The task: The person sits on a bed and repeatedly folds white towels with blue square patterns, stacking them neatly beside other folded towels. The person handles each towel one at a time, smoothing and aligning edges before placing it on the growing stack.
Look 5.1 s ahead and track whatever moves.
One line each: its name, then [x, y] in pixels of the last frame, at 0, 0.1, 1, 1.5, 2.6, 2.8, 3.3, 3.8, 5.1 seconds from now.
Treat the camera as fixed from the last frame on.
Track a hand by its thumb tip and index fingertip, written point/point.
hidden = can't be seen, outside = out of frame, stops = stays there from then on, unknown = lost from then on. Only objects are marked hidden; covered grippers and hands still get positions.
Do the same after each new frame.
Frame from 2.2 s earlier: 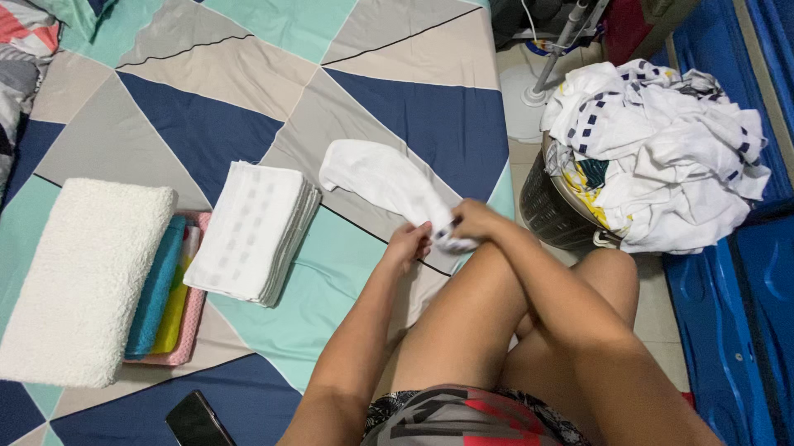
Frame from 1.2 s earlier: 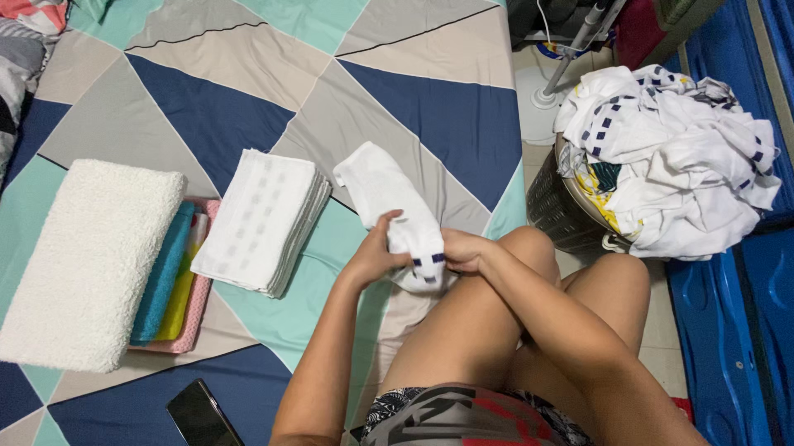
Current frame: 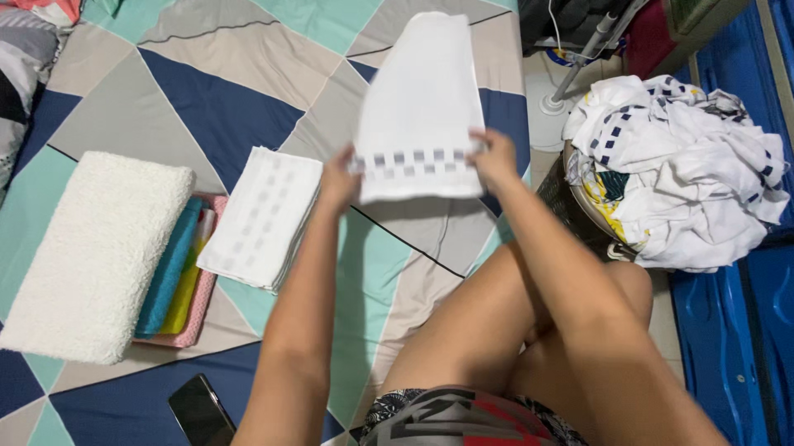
white towel with blue squares: [422, 114] [419, 148] [423, 140] [427, 134] [413, 93] [417, 153] [426, 184] [423, 172] [260, 199]
left hand: [361, 174]/[350, 143] [371, 212]/[364, 194] [365, 177]/[361, 165] [386, 207]/[379, 186] [323, 125]/[335, 112] [348, 210]/[360, 200] [361, 215]/[353, 199] [372, 179]/[364, 160] [266, 253]/[223, 232]
right hand: [465, 158]/[467, 129] [469, 196]/[476, 175] [486, 145]/[482, 144] [491, 186]/[477, 163] [489, 102]/[485, 87] [493, 181]/[486, 171] [494, 178]/[487, 166] [467, 146]/[476, 131] [283, 151]/[285, 138]

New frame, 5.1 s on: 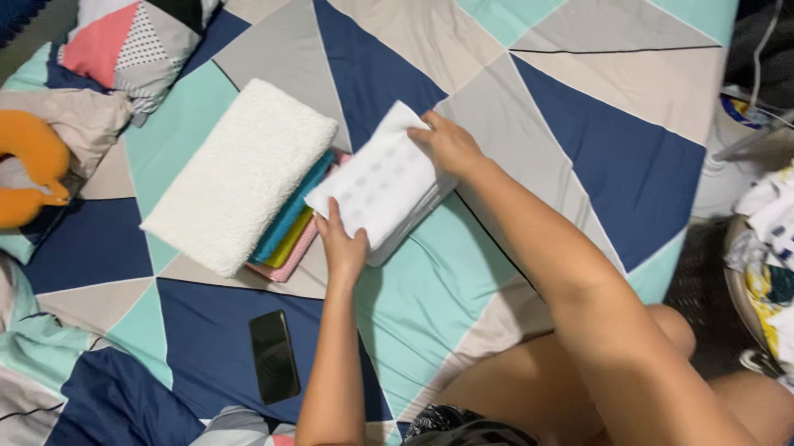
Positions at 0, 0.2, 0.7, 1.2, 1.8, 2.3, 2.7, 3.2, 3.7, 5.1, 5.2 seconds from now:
white towel with blue squares: [375, 177] [383, 182] [395, 188] [376, 183] stops
white towel with blue squares: hidden hidden hidden hidden outside [584, 238] [551, 237] [519, 284] [534, 296] [562, 198] [561, 185]
left hand: [361, 229]/[329, 197] [368, 237]/[337, 212] [378, 200]/[363, 176] [496, 214]/[498, 180] [657, 282]/[676, 251] [543, 227]/[549, 232] [495, 253]/[491, 221] [517, 251]/[500, 214] [528, 267]/[542, 261] [480, 249]/[482, 248] [488, 207]/[481, 201]
right hand: [413, 136]/[417, 121] [426, 152]/[415, 142] [389, 168]/[391, 139] [557, 209]/[576, 178] outside [578, 300]/[569, 288] [577, 260]/[576, 270] [540, 271]/[534, 256] [552, 275]/[538, 260] [607, 263]/[603, 252] [612, 225]/[615, 212]

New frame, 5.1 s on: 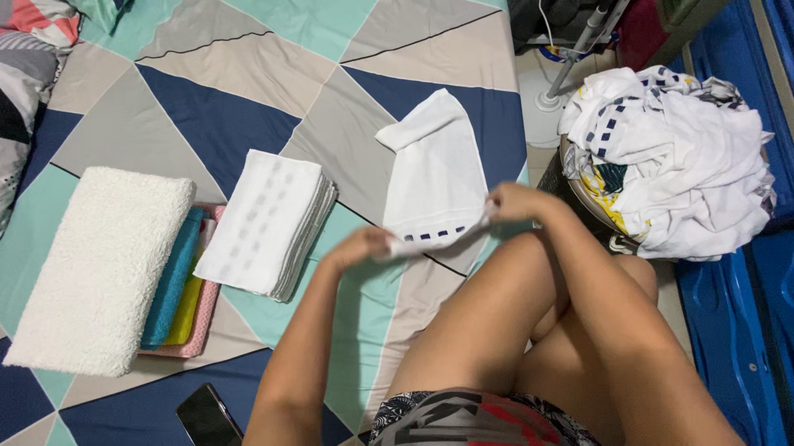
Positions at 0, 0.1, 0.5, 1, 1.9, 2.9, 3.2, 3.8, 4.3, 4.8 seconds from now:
white towel with blue squares: [434, 177] [430, 167] [426, 159] [420, 154] [427, 172] [425, 188] [424, 180] [407, 181] [257, 195] [263, 194]
left hand: [384, 246]/[388, 246] [378, 208]/[374, 205] [381, 215]/[373, 202] [350, 164]/[347, 156] [377, 242]/[374, 229] [365, 198]/[351, 186] [370, 181]/[351, 169] [374, 206]/[372, 174] [262, 261]/[221, 240] [263, 234]/[230, 217]
right hand: [491, 218]/[486, 210] [481, 184]/[481, 174] [482, 192]/[482, 174] [495, 141]/[489, 130] [501, 207]/[491, 200] [480, 158]/[485, 145] [469, 153]/[483, 131] [458, 162]/[440, 146] [299, 147]/[274, 135] [280, 161]/[267, 150]

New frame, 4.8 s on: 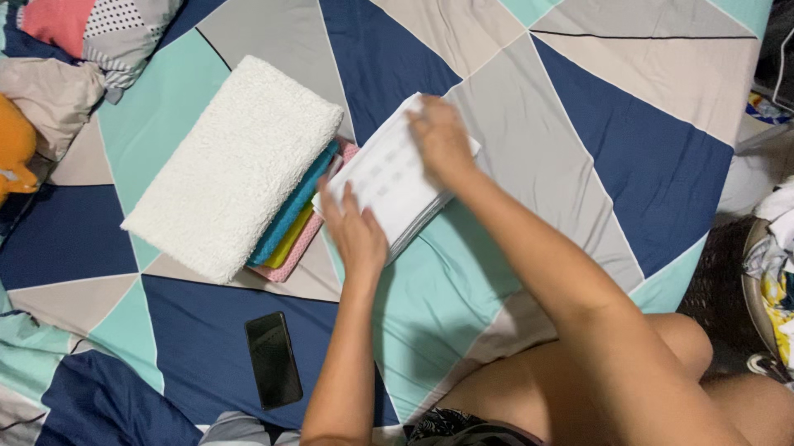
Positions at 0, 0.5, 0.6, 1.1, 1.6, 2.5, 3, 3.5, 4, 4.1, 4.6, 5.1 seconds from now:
white towel with blue squares: [392, 177] [394, 182] [387, 179] [380, 211] stops
white towel with blue squares: hidden hidden hidden hidden outside [579, 308] [558, 287] [573, 229] [638, 162] [593, 195] [583, 211] [598, 271]
left hand: [370, 213]/[344, 183] [385, 193]/[360, 169] [388, 195]/[361, 169] [628, 273]/[638, 230] [669, 304]/[682, 266] [489, 274]/[487, 257] [503, 256]/[490, 243] [497, 143]/[494, 123] [494, 163]/[499, 145] [480, 209]/[487, 193] [481, 249]/[479, 231] [478, 291]/[477, 282]
right hand: [413, 135]/[404, 116] [396, 160]/[398, 126] [412, 163]/[414, 124] [746, 280]/[789, 264] outside [630, 291]/[626, 279] [571, 265]/[589, 271] [654, 173]/[673, 140] [671, 201]/[668, 201] [629, 251]/[627, 239] [604, 266]/[610, 245] [649, 309]/[640, 295]

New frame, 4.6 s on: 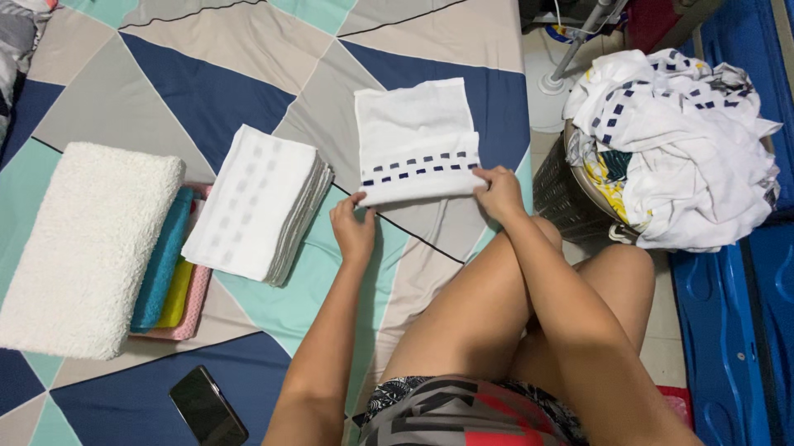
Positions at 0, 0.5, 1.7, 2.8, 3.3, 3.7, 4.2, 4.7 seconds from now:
white towel with blue squares: [417, 142] [426, 176] [429, 183] [266, 187] [279, 191] [254, 206] stops
white towel with blue squares: hidden hidden hidden hidden hidden hidden [671, 173] [707, 163]
left hand: [371, 212]/[363, 198] [371, 244]/[365, 235] [393, 203]/[396, 177] [254, 206]/[225, 191] [272, 215]/[244, 202] [391, 193]/[372, 163] [513, 186]/[511, 153] [525, 183]/[514, 169]
right hand: [478, 192]/[476, 173] [509, 205]/[498, 197] [479, 181]/[467, 169] [268, 150]/[251, 129] [277, 180]/[267, 150] [445, 168]/[455, 134] [615, 183]/[618, 167] [648, 147]/[642, 147]

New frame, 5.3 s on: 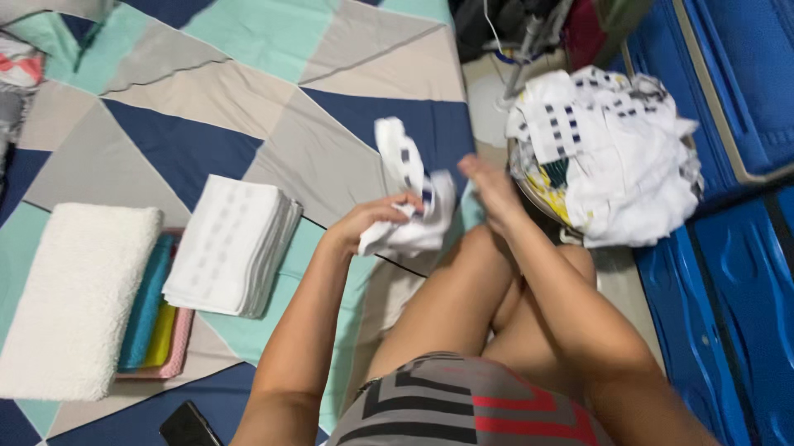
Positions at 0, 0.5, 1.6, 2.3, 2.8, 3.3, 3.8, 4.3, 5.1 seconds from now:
white towel with blue squares: [412, 204] [392, 189] [391, 171] [395, 178] [397, 182] [399, 172] [390, 174] [230, 201] [252, 222]
left hand: [401, 220]/[418, 208] [337, 196]/[347, 193] [348, 219]/[347, 211] [346, 247]/[344, 237] [337, 191]/[337, 184] [350, 173]/[325, 161] [359, 195]/[356, 164] [230, 257]/[192, 236] [249, 234]/[221, 226]
right hand: [461, 169]/[458, 162] [406, 145]/[406, 147] [434, 186]/[434, 179] [466, 220]/[456, 215] [447, 162]/[447, 159] [443, 147]/[454, 126] [431, 159]/[412, 140] [280, 159]/[243, 144] [244, 212]/[234, 187]

